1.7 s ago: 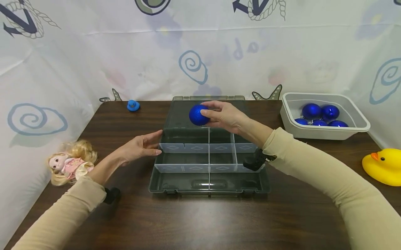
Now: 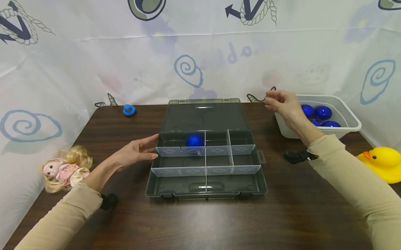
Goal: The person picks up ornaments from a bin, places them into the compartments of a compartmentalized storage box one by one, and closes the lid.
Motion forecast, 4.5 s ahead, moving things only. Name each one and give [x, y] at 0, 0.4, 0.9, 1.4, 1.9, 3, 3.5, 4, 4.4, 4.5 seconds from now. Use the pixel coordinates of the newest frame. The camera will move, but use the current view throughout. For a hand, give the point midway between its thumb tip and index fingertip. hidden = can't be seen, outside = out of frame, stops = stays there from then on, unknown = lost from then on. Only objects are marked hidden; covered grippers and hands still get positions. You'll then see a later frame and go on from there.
blue glitter ball ornament: [295, 122] [295, 122] [295, 120] [296, 108] [237, 109] [216, 141] stops
right hand: [258, 99] [285, 112] [285, 121] [292, 102] [238, 104] [213, 133] [246, 108] [297, 98] [298, 102] [298, 103]

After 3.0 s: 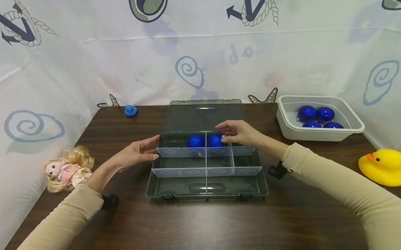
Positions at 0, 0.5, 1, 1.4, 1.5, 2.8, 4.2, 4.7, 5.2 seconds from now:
blue satin ball ornament: [307, 114] [307, 114] [307, 114] [308, 114] [308, 113] [299, 104] [245, 137] [244, 141] [244, 141]
right hand: [214, 134] [247, 109] [299, 99] [300, 103] [300, 104] [293, 100] [243, 135] [275, 111] [305, 114]

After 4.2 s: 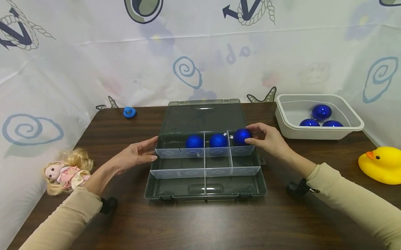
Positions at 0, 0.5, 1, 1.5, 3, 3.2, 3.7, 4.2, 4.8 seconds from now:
shiny blue ball ornament: [310, 124] [310, 124] [310, 124] [304, 123] [261, 107] [233, 121] [197, 147] [193, 158] [192, 162]
right hand: [241, 134] [273, 110] [303, 113] [299, 120] [261, 104] [233, 117] [196, 143] [192, 153] [241, 104]

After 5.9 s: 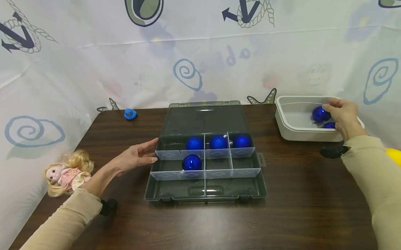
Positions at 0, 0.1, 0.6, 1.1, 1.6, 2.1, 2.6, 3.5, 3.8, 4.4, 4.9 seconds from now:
shiny blue ball ornament: [321, 115] [321, 114] [314, 114] [306, 116] [300, 112] [289, 105] [238, 135] [219, 159] [219, 160] [215, 163] [215, 163]
right hand: [315, 102] [314, 103] [311, 106] [304, 110] [296, 108] [286, 103] [237, 131] [216, 157] [217, 157] [258, 118] [311, 108]

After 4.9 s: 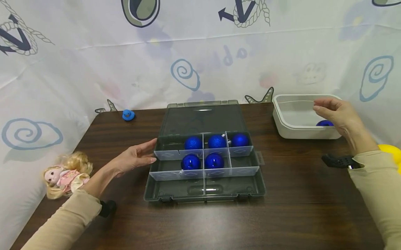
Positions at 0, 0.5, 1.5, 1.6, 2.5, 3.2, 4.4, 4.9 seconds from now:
shiny blue ball ornament: [325, 124] [325, 124] [318, 124] [317, 124] [309, 111] [267, 122] [244, 158] [243, 161]
right hand: [307, 106] [314, 111] [313, 121] [312, 121] [303, 105] [265, 118] [241, 154] [243, 148]

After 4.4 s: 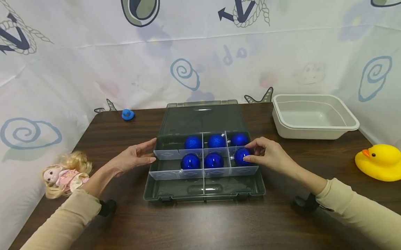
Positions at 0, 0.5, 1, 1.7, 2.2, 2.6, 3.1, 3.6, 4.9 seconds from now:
gray compartment box with hinged lid: [204, 162] [204, 162] [204, 162] [204, 162] [204, 162] [203, 159] [203, 143] [202, 133] [203, 134]
left hand: [151, 149] [150, 149] [149, 122] [156, 117] [153, 107] [152, 104] [148, 97] [148, 111] [157, 135]
right hand: [240, 154] [243, 148] [242, 119] [239, 115] [239, 107] [240, 104] [241, 98] [244, 105] [241, 128]

